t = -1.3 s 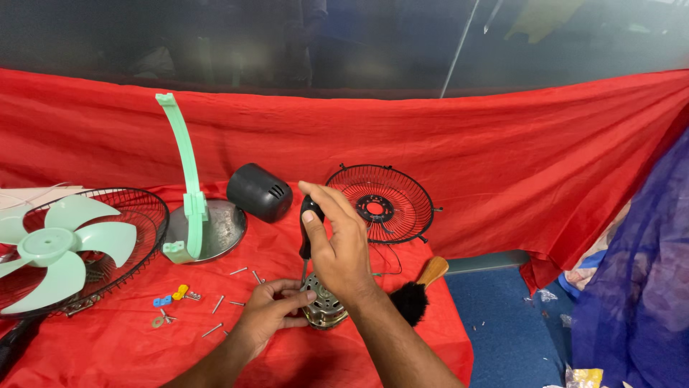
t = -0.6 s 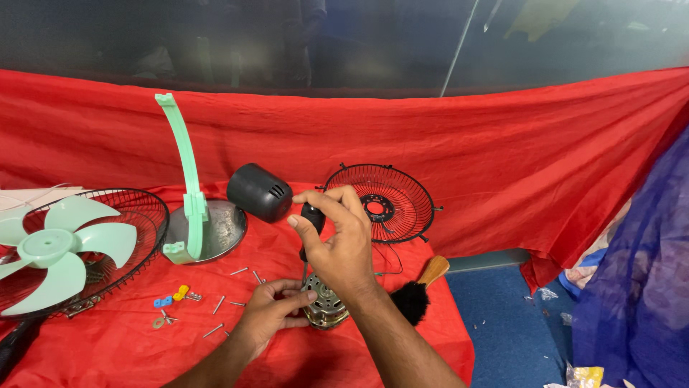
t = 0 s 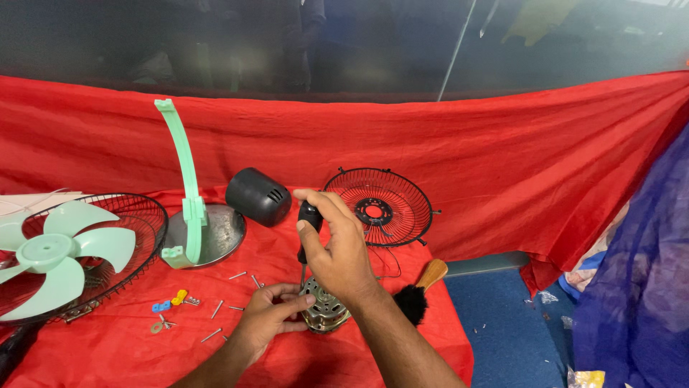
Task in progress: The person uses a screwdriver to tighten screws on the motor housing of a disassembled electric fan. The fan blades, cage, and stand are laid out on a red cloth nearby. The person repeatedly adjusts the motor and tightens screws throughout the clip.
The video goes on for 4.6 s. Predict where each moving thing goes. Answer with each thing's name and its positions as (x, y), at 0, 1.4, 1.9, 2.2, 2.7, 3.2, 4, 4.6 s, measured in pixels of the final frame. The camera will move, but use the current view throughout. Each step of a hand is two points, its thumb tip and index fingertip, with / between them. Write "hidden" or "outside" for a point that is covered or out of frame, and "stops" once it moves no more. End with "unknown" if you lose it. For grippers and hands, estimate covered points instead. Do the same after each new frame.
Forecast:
right hand: (303, 223)/(297, 193) (297, 229)/(295, 201) (301, 223)/(294, 194) (293, 224)/(292, 197) (283, 226)/(284, 204) (294, 222)/(291, 195) (302, 222)/(293, 191) (297, 224)/(291, 201)

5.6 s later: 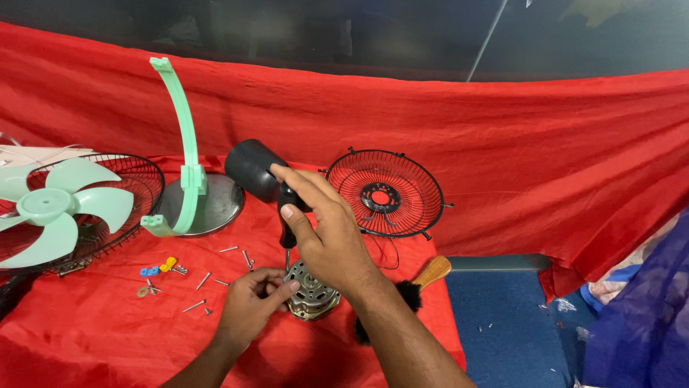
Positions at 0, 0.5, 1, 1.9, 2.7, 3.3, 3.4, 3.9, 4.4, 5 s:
right hand: (286, 208)/(276, 167) (275, 214)/(279, 179) (268, 215)/(273, 181) (271, 215)/(277, 180) (281, 222)/(279, 185) (280, 226)/(282, 190) (281, 224)/(283, 188) (282, 220)/(280, 176) (282, 222)/(274, 180) (264, 221)/(269, 186)

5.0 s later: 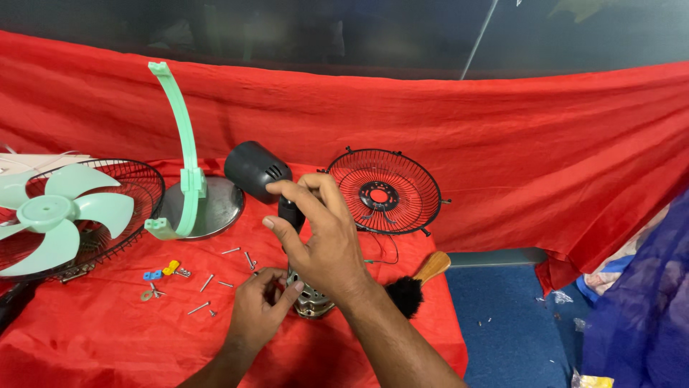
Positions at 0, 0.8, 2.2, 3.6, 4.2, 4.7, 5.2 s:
black-handled screwdriver: (291, 221) (277, 213) (276, 225) (260, 227) (269, 229) (278, 225) (270, 228)
right hand: (270, 221)/(274, 186) (260, 215)/(264, 178) (272, 228)/(258, 184) (251, 237)/(228, 200) (262, 239)/(245, 203) (259, 228)/(257, 195) (270, 233)/(246, 188)

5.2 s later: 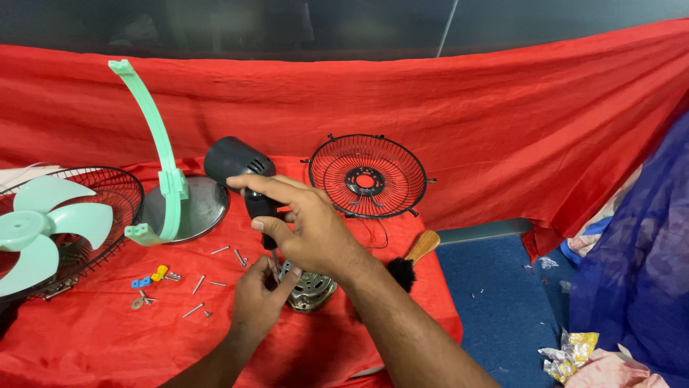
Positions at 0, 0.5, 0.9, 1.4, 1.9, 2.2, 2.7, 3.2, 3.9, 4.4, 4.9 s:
black-handled screwdriver: (265, 221) (264, 216) (284, 230) (292, 210) (282, 218) (275, 223) (271, 224) (260, 230) (263, 230) stops
right hand: (265, 226)/(236, 183) (250, 224)/(241, 183) (266, 232)/(272, 193) (275, 204)/(277, 155) (276, 220)/(255, 167) (272, 224)/(246, 174) (262, 228)/(253, 180) (258, 234)/(233, 186) (248, 239)/(237, 192) (244, 233)/(245, 187) (267, 231)/(240, 187)

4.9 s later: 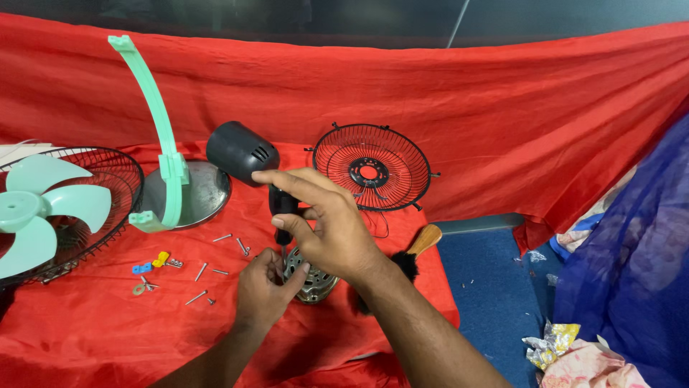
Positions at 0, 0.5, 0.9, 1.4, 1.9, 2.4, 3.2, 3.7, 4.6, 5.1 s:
black-handled screwdriver: (283, 218) (282, 217) (286, 222) (338, 188) (373, 215) (385, 220) (326, 242) (319, 253) (328, 233) hidden
round metal fan motor: (310, 276) (309, 280) (310, 283) (310, 269) (312, 268) (318, 282) (303, 247) (307, 249) (303, 256) (303, 256)
long silver screw: (222, 237) (222, 237) (222, 237) (222, 237) (222, 237) (222, 237) hidden hidden hidden (261, 232)
left hand: (305, 267)/(281, 275) (303, 270)/(279, 276) (308, 269)/(287, 271) (318, 278)/(289, 236) (303, 275)/(290, 253) (307, 272)/(301, 283) (285, 230)/(286, 228) (229, 238)/(235, 230) (218, 253)/(219, 248) (260, 235)/(262, 225)
right hand: (284, 223)/(259, 177) (271, 221)/(259, 181) (278, 219)/(268, 177) (345, 175)/(365, 128) (400, 191)/(418, 173) (419, 177)/(429, 168) (307, 266)/(313, 216) (303, 274)/(312, 231) (339, 246)/(329, 210) (316, 219)/(312, 200)

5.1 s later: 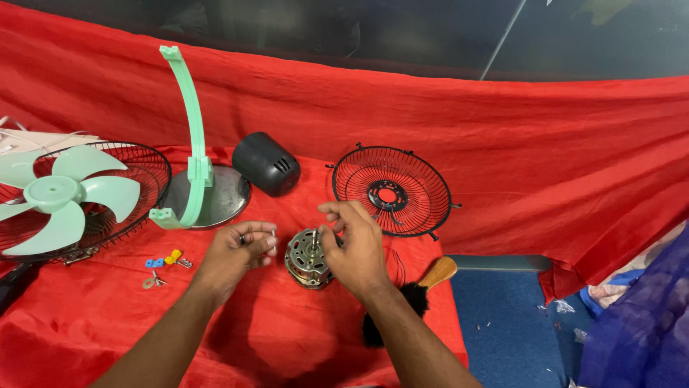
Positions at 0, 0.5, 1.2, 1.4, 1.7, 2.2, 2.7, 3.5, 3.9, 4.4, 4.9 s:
long silver screw: (272, 237) (276, 239) hidden hidden hidden hidden (280, 252) (284, 258) hidden hidden hidden
left hand: (271, 240)/(274, 231) (282, 245)/(269, 218) (251, 266)/(249, 251) (254, 269)/(254, 253) (259, 268)/(256, 257) (261, 264)/(264, 252) (259, 257)/(261, 253) (277, 266)/(275, 276) (279, 268)/(280, 271) stops
right hand: (324, 231)/(322, 211) (286, 241)/(273, 234) (290, 238)/(286, 234) (290, 239)/(286, 234) (290, 239)/(286, 235) (292, 245)/(284, 240) (289, 247)/(285, 245) (291, 248)/(284, 248) (290, 251)/(284, 249) (288, 253)/(284, 252) (283, 255)/(287, 253)

